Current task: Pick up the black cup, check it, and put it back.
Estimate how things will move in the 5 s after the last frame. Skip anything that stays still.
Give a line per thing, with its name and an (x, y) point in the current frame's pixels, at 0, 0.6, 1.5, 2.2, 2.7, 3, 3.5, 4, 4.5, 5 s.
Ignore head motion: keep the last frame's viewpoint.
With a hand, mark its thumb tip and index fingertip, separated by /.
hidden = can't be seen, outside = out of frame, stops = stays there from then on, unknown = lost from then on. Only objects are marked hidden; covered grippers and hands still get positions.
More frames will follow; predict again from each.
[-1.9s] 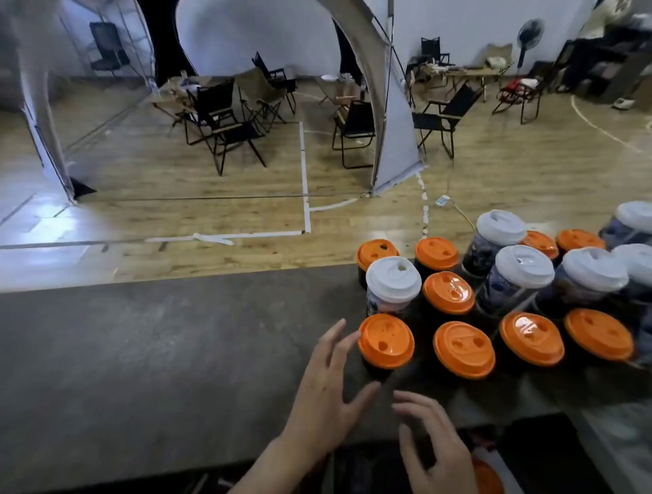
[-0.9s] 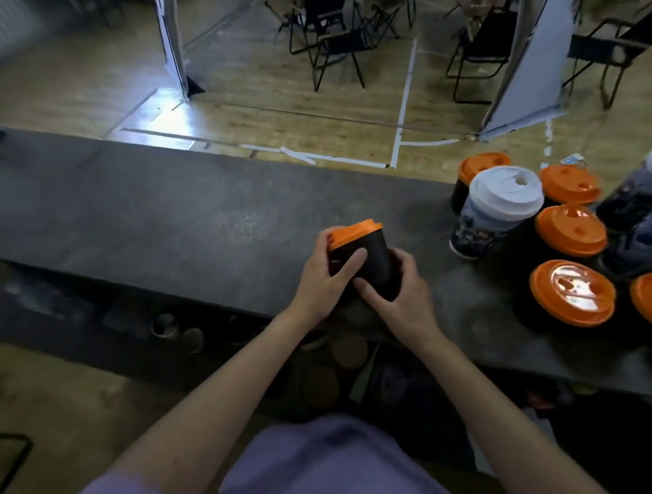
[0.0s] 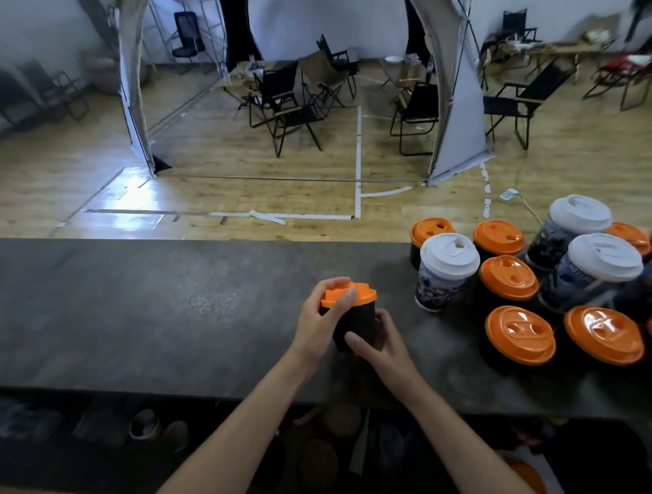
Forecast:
black cup with orange lid: (351, 315) (355, 308) (347, 329) (347, 330) (341, 329) (344, 326) (345, 327) (346, 327) (343, 328) (339, 325)
left hand: (353, 295)/(350, 286) (368, 307)/(354, 272) (319, 304)/(335, 297) (321, 298)/(343, 302) (315, 304)/(332, 308) (315, 303)/(340, 311) (315, 303)/(340, 305) (321, 297)/(342, 300) (316, 296)/(343, 305) (311, 298)/(335, 305)
right hand: (348, 335)/(356, 317) (355, 322)/(362, 298) (330, 354)/(355, 305) (331, 355)/(353, 304) (320, 359)/(350, 307) (332, 353)/(353, 305) (325, 352)/(355, 303) (327, 350)/(357, 305) (325, 352)/(350, 307) (327, 349)/(354, 303)

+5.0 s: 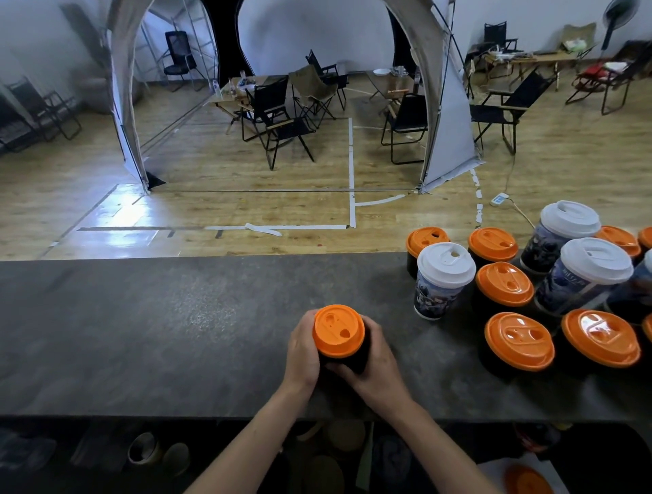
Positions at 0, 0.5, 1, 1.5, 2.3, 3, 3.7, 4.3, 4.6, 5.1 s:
black cup with orange lid: (340, 338) (340, 336) (340, 315) (357, 311) (353, 303) (348, 311) (351, 307) (353, 313) (351, 316) (348, 317)
left hand: (311, 312)/(335, 318) (316, 307)/(338, 311) (329, 290)/(331, 286) (343, 301)/(348, 291) (334, 290)/(338, 283) (333, 294)/(340, 291) (327, 298)/(354, 296) (339, 296)/(347, 300) (342, 298)/(349, 302) (332, 299)/(357, 310)
right hand: (329, 363)/(354, 316) (330, 364)/(349, 322) (349, 322)/(332, 333) (335, 339)/(376, 310) (345, 338)/(374, 306) (341, 338)/(368, 311) (348, 345)/(375, 303) (347, 354)/(375, 302) (347, 354)/(375, 308) (335, 356)/(371, 309)

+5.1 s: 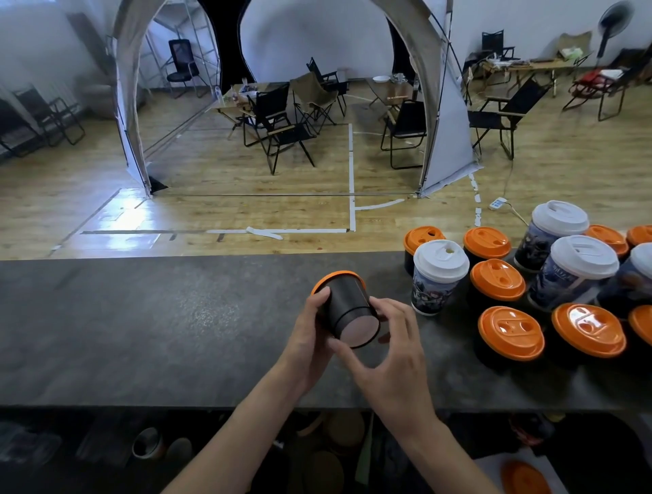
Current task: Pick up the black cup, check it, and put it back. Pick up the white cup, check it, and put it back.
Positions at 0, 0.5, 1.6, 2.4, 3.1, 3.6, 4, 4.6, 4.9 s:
black cup with orange lid: (346, 308) (346, 309) (344, 315) (266, 317) (120, 296) (123, 270) stops
left hand: (332, 291)/(356, 302) (337, 290)/(355, 299) (346, 305)/(332, 278) (277, 334)/(247, 289) (123, 298)/(95, 282) (130, 271)/(91, 257) (131, 324)/(117, 311) (406, 338)/(402, 307) (449, 308)/(427, 268)
right hand: (334, 343)/(368, 300) (336, 347)/(364, 301) (338, 347)/(359, 310) (261, 353)/(273, 307) (119, 317)/(123, 290) (127, 289)/(131, 264) (188, 292)/(196, 265) (468, 345)/(486, 316) (495, 356)/(532, 325)

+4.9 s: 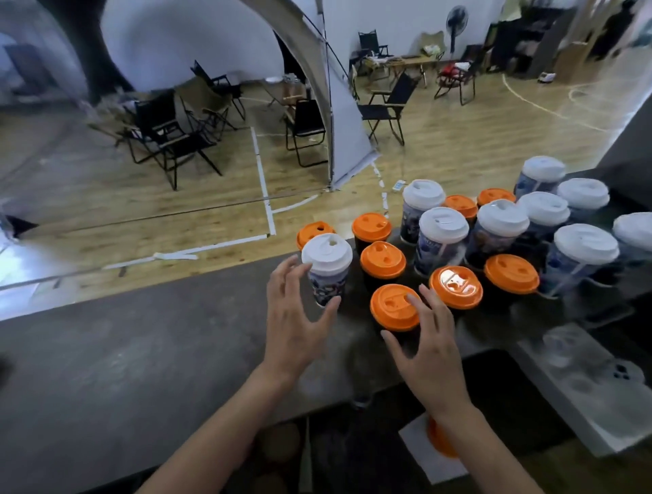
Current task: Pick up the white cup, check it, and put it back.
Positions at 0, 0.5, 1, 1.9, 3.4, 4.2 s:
black cup with orange lid: (395, 315) (392, 321) (257, 341) (214, 350) (244, 350) (244, 348)
white printed cup with white lid: (327, 269) (330, 270) (136, 322) (151, 285) (143, 287) (143, 287)
left hand: (336, 300)/(309, 265) (353, 273)/(324, 257) (153, 311)/(97, 301) (159, 296)/(131, 256) (197, 323)/(226, 321) (199, 325)/(222, 320)
right hand: (385, 334)/(409, 296) (377, 339)/(401, 301) (235, 369)/(250, 322) (171, 385)/(204, 313) (210, 383)/(225, 323) (210, 383)/(225, 324)

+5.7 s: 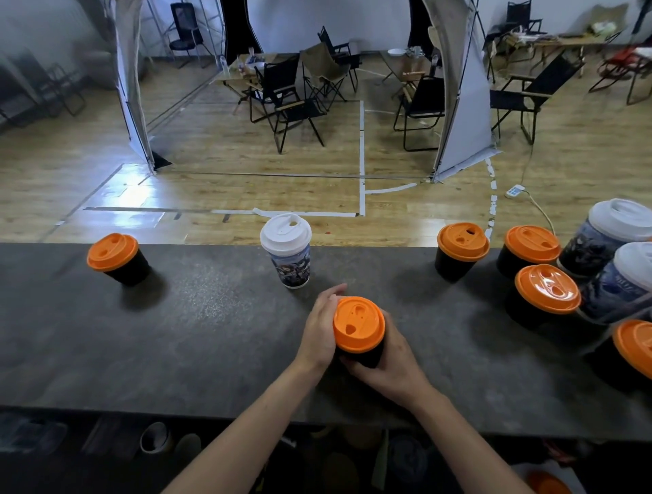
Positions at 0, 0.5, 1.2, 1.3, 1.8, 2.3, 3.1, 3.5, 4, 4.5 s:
left hand: (335, 294)/(347, 288) (335, 293)/(349, 294) (335, 295)/(355, 298) (333, 298)/(353, 300) (326, 302)/(349, 306) (327, 295)/(352, 306) (325, 302)/(349, 308) (323, 304)/(346, 309) (322, 304)/(346, 310) (325, 302)/(352, 305)
right hand: (340, 358)/(359, 306) (337, 362)/(362, 312) (343, 358)/(362, 308) (338, 359)/(362, 311) (338, 359)/(365, 316) (340, 360)/(363, 310) (339, 364)/(358, 309) (335, 366)/(356, 314) (338, 364)/(357, 319) (340, 366)/(352, 320)

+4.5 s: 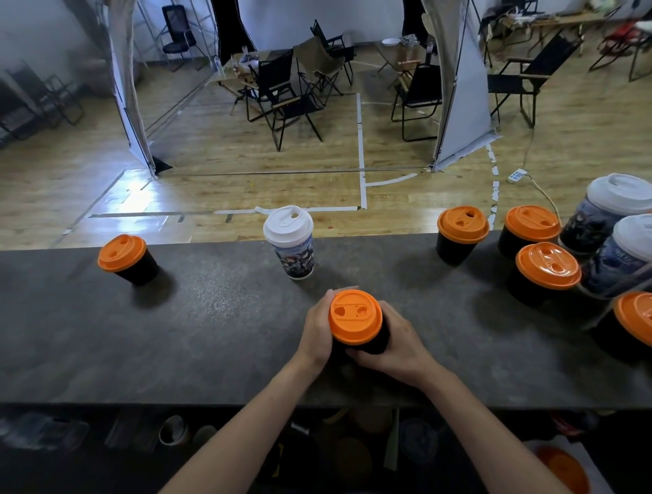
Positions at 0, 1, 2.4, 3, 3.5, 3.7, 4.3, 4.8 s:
black cup with orange lid: (358, 323) (362, 275) (361, 267) (374, 271) (367, 278) (364, 279) (367, 266) (368, 264)
left hand: (330, 290)/(356, 292) (326, 236)/(361, 252) (359, 269)/(350, 236) (367, 270)/(367, 242) (369, 279)/(365, 238) (366, 274)/(360, 236) (368, 262)/(367, 239) (369, 246)/(366, 242)
right hand: (347, 350)/(357, 306) (374, 282)/(355, 293) (385, 263)/(330, 292) (403, 258)/(344, 314) (402, 266)/(333, 324) (394, 265)/(339, 315) (399, 260)/(338, 311) (401, 261)/(349, 306)

